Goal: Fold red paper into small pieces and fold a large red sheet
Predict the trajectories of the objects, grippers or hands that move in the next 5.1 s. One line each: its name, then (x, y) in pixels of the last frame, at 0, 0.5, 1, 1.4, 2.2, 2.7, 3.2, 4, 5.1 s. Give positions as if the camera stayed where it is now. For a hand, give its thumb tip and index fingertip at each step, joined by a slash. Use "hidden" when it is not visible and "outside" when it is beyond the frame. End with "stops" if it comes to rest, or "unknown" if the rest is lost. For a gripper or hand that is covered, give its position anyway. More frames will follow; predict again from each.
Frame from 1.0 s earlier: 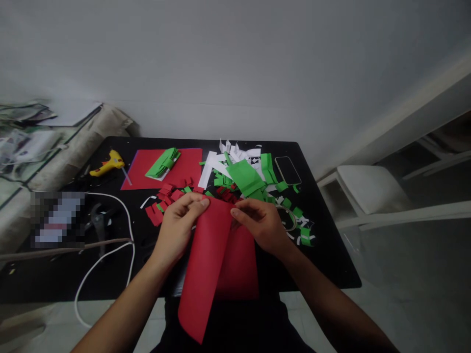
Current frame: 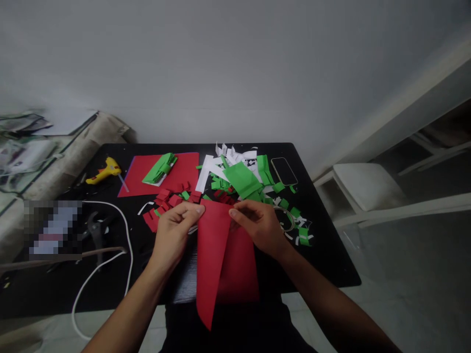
red paper strip: (211, 257) (212, 261) (226, 236) (227, 248) (235, 249) (235, 252) (238, 255) (238, 248) (235, 248)
left hand: (204, 207)/(204, 213) (218, 219)/(214, 221) (207, 233)/(200, 241) (212, 226)/(208, 228) (221, 233)/(215, 241) (213, 229)/(214, 220) (214, 231)/(215, 221) (213, 225)/(213, 231) (203, 230)/(202, 236)
right hand: (229, 211)/(231, 215) (230, 213)/(232, 214) (253, 200)/(253, 205) (240, 243)/(238, 228) (222, 226)/(226, 214) (221, 225)/(225, 212) (222, 226)/(224, 212) (230, 214)/(232, 212) (228, 222)/(229, 227)

